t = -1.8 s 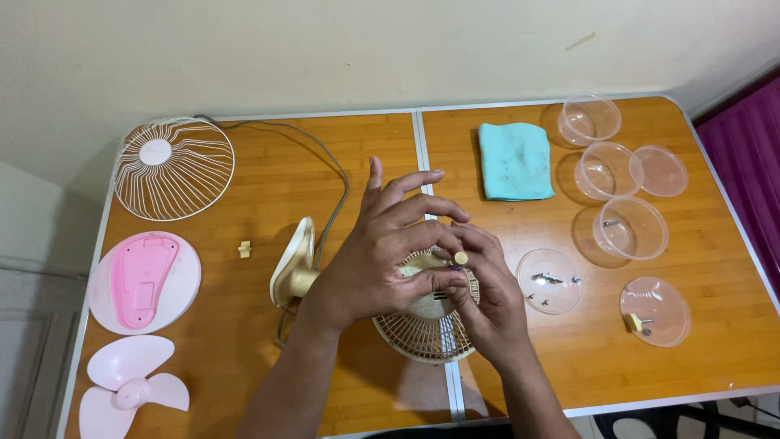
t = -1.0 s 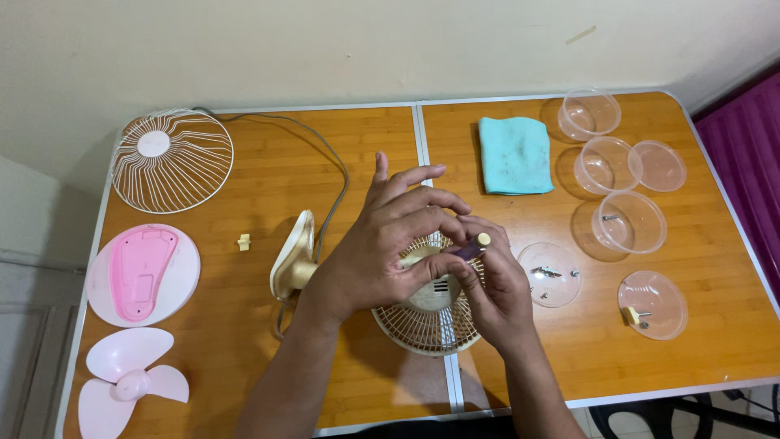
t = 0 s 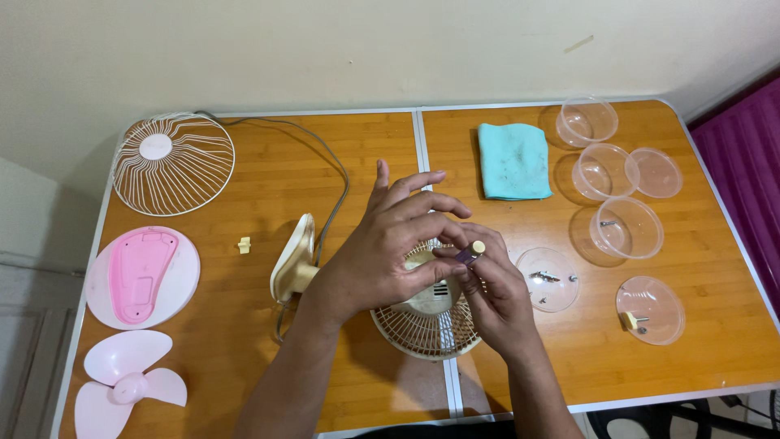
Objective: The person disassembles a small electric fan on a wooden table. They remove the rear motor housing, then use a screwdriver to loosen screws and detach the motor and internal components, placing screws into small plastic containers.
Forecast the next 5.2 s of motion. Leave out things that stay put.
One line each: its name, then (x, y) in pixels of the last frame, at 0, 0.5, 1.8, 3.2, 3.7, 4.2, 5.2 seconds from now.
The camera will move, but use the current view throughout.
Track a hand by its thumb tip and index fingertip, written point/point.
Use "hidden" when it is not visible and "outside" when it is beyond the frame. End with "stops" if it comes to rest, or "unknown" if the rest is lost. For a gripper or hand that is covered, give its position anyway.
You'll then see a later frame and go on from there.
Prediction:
purple-handled screwdriver: (463, 256) (463, 254) (458, 248) (466, 250) (462, 257) (463, 257) (450, 368)
left hand: (461, 273)/(459, 245) (465, 273)/(464, 245) (468, 275)/(460, 239) (468, 263)/(455, 243) (468, 279)/(453, 248) (473, 280)/(455, 246) (421, 386)/(421, 366)
right hand: (451, 272)/(444, 254) (449, 271)/(446, 251) (452, 268)/(471, 232) (458, 269)/(479, 229) (455, 274)/(477, 228) (454, 275)/(473, 235) (466, 373)/(461, 355)

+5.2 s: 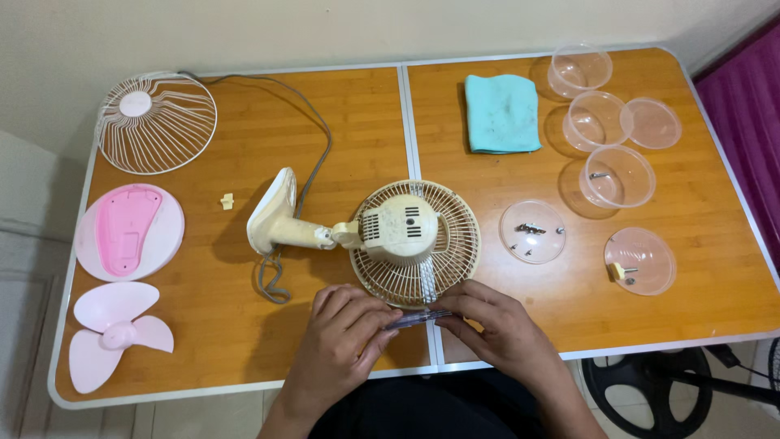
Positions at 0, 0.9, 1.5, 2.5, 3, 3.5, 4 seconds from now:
left hand: (396, 334)/(395, 315) (390, 342)/(393, 324) (382, 323)/(370, 294) (398, 267)/(382, 203) (408, 269)/(386, 201) (415, 269)/(397, 197) (418, 270)/(384, 188)
right hand: (441, 324)/(437, 306) (435, 335)/(439, 321) (457, 307)/(461, 289) (417, 276)/(433, 208) (419, 270)/(434, 203) (428, 266)/(442, 199) (430, 266)/(443, 198)

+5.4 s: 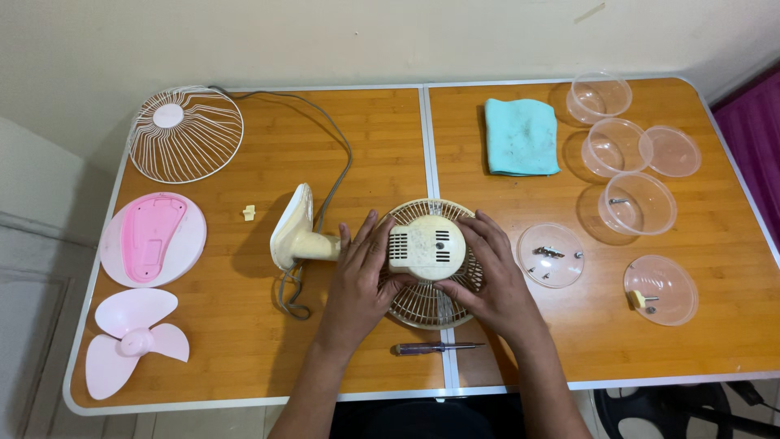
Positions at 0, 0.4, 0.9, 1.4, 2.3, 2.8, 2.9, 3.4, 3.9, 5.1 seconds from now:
cream rear motor housing: (429, 248) (429, 248) (430, 246) (427, 246) (424, 241) (425, 240) (425, 240) (424, 236) (426, 245) (425, 275)
left hand: (417, 281)/(390, 219) (409, 282)/(389, 215) (413, 279)/(393, 215) (411, 278)/(386, 215) (414, 266)/(390, 214) (416, 271)/(390, 215) (418, 276)/(390, 215) (414, 271)/(393, 212) (416, 274)/(395, 216) (411, 315)/(391, 249)
right hand: (437, 287)/(456, 225) (437, 287)/(456, 223) (438, 284)/(456, 222) (433, 290)/(459, 219) (432, 286)/(450, 220) (435, 283)/(450, 219) (437, 281)/(448, 221) (442, 275)/(457, 218) (449, 276)/(457, 217) (448, 305)/(460, 240)

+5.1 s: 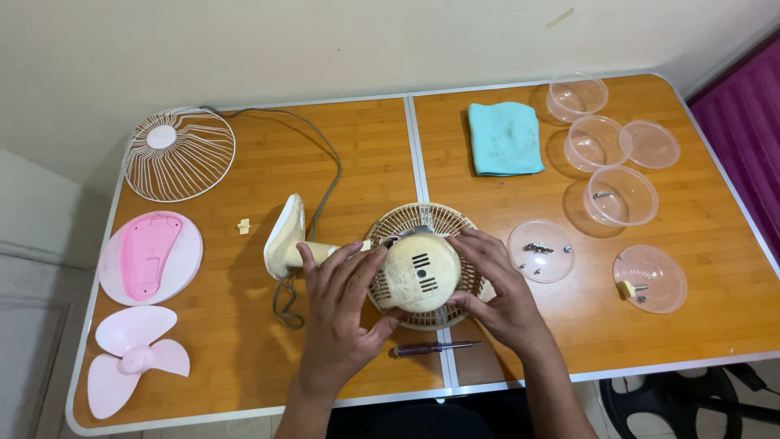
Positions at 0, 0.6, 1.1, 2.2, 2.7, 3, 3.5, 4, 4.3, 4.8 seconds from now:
purple-handled screwdriver: (431, 348) (431, 348) (431, 348) (431, 348) (431, 348) (431, 348) (431, 348) (430, 344) (432, 346) (456, 325)
cream rear motor housing: (418, 273) (418, 268) (403, 259) (392, 252) (387, 294) (375, 297) (375, 289) (367, 280) (366, 283) (374, 281)
left hand: (407, 314)/(382, 249) (404, 313)/(399, 265) (399, 315)/(356, 270) (352, 290)/(349, 240) (334, 272)/(368, 259) (352, 276)/(384, 265) (325, 275)/(357, 252) (304, 279)/(346, 256) (300, 284)/(343, 258) (309, 286)/(350, 260)
right hand: (442, 303)/(449, 238) (448, 301)/(456, 234) (430, 295)/(435, 229) (382, 301)/(443, 203) (380, 350)/(429, 224) (387, 346)/(404, 244) (423, 332)/(435, 291) (452, 356)/(451, 342) (451, 350)/(447, 335) (479, 340)/(485, 325)

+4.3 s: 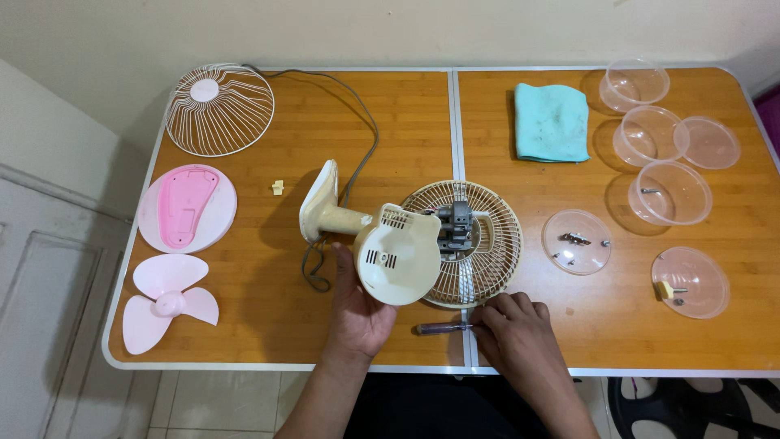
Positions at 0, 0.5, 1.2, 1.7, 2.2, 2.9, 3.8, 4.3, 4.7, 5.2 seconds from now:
purple-handled screwdriver: (456, 327) (489, 306) (473, 288) (459, 289) (461, 302) hidden (351, 313) (299, 303) (290, 299) (291, 300)
cream rear motor housing: (399, 256) (405, 255) (400, 262) (400, 261) (407, 264) (397, 292) (322, 300) (277, 298) (266, 293) (261, 296)
left hand: (334, 250)/(377, 229) (343, 253)/(383, 232) (362, 267)/(363, 213) (357, 264)/(373, 220) (402, 270)/(377, 237) (318, 275)/(337, 261) (314, 347)/(277, 279) (255, 341)/(220, 282) (245, 334)/(210, 283) (240, 334)/(212, 280)
right hand: (476, 332)/(473, 317) (512, 324)/(521, 310) (492, 301)/(491, 285) (472, 303)/(477, 290) (492, 294)/(479, 291) (449, 297)/(438, 302) (334, 341)/(338, 283) (279, 329)/(280, 278) (264, 325)/(269, 276) (262, 327)/(267, 281)

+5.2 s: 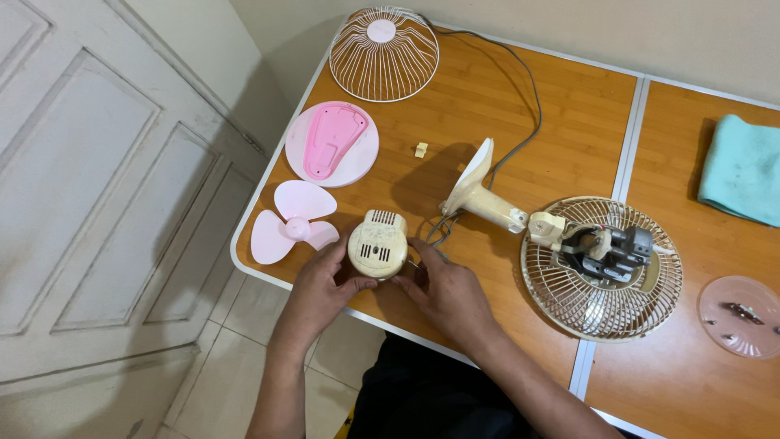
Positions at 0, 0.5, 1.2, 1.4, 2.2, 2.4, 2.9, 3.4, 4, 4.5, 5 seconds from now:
purple-handled screwdriver: (414, 263) (456, 277) (468, 308) (478, 310) (511, 310) (511, 310) (511, 310) (511, 310) hidden hidden hidden
small metal housing screw: hidden hidden (460, 296) (465, 295) (607, 336) (649, 348) outside outside outside outside outside
left hand: (379, 282)/(365, 222) (315, 268)/(329, 244) (454, 285)/(467, 252) (444, 263)/(478, 245) (601, 305)/(633, 275) (678, 334)/(689, 291) outside outside outside outside outside
right hand: (396, 282)/(410, 240) (459, 293)/(471, 271) (497, 329)/(489, 306) (497, 328)/(501, 309) (604, 348)/(615, 333) (643, 357)/(668, 350) outside outside outside outside outside

